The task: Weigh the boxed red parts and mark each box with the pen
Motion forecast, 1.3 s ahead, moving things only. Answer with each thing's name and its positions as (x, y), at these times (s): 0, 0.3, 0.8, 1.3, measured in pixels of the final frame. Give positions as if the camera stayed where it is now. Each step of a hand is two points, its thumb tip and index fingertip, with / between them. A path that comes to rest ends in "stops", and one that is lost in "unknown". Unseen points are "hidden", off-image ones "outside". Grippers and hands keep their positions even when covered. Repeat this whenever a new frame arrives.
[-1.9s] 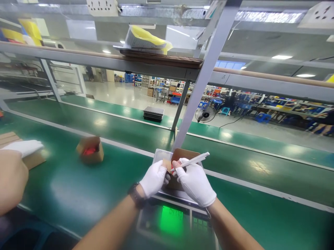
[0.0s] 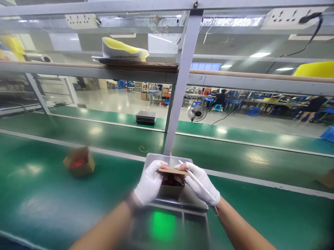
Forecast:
left hand: (165, 169)/(168, 170) (160, 172)/(169, 169) (170, 183)/(173, 169) (166, 179)/(172, 169)
right hand: (183, 173)/(180, 171) (181, 181)/(179, 174) (178, 181)/(175, 174) (179, 179)/(176, 178)

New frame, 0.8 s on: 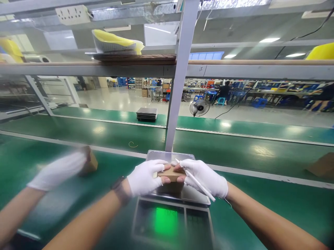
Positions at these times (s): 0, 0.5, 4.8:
white pen: (196, 181) (197, 185) (236, 169)
small cardboard box with red part: (321, 165) (321, 165) (220, 175)
left hand: (170, 180)/(173, 166) (166, 177)/(172, 166) (137, 167)/(135, 174)
right hand: (178, 178)/(175, 171) (179, 176)/(176, 175) (232, 165)/(234, 170)

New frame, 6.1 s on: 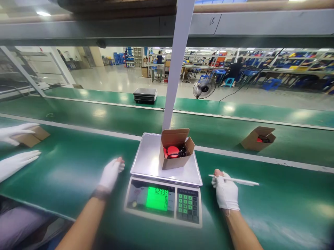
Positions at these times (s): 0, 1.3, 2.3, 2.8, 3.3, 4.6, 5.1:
white pen: (235, 181) (180, 139) (189, 140) hidden hidden (238, 175) (191, 166)
small cardboard box with red part: (176, 151) (171, 146) (168, 147) (131, 124) (88, 152) (8, 161) (8, 161)
small cardboard box with red part: (258, 140) (258, 140) (258, 140) (258, 140) (192, 125) (170, 147) (168, 146)
left hand: (122, 158)/(123, 163) (156, 141)/(159, 152) (155, 141)/(160, 151) (138, 136)/(133, 131) (93, 156)/(91, 159) (124, 158)/(125, 162) (153, 142)/(155, 152)
right hand: (217, 169)/(215, 176) (163, 142)/(166, 151) (169, 141)/(173, 150) unknown

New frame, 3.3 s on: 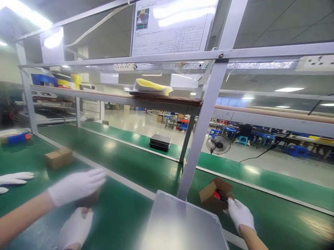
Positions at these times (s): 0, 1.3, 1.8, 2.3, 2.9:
white pen: hidden outside outside (205, 221) (204, 219)
small cardboard box with red part: (89, 199) (19, 191) (19, 191) (19, 191) hidden
small cardboard box with red part: (216, 196) (190, 226) (188, 223) (187, 219) (187, 218)
left hand: (91, 207)/(87, 210) (130, 227)/(128, 234) (175, 217)/(176, 233) (173, 218)/(178, 231) (172, 217)/(177, 230)
right hand: (228, 198)/(228, 205) outside outside/(195, 236) (183, 218)/(185, 234) (185, 217)/(186, 233)

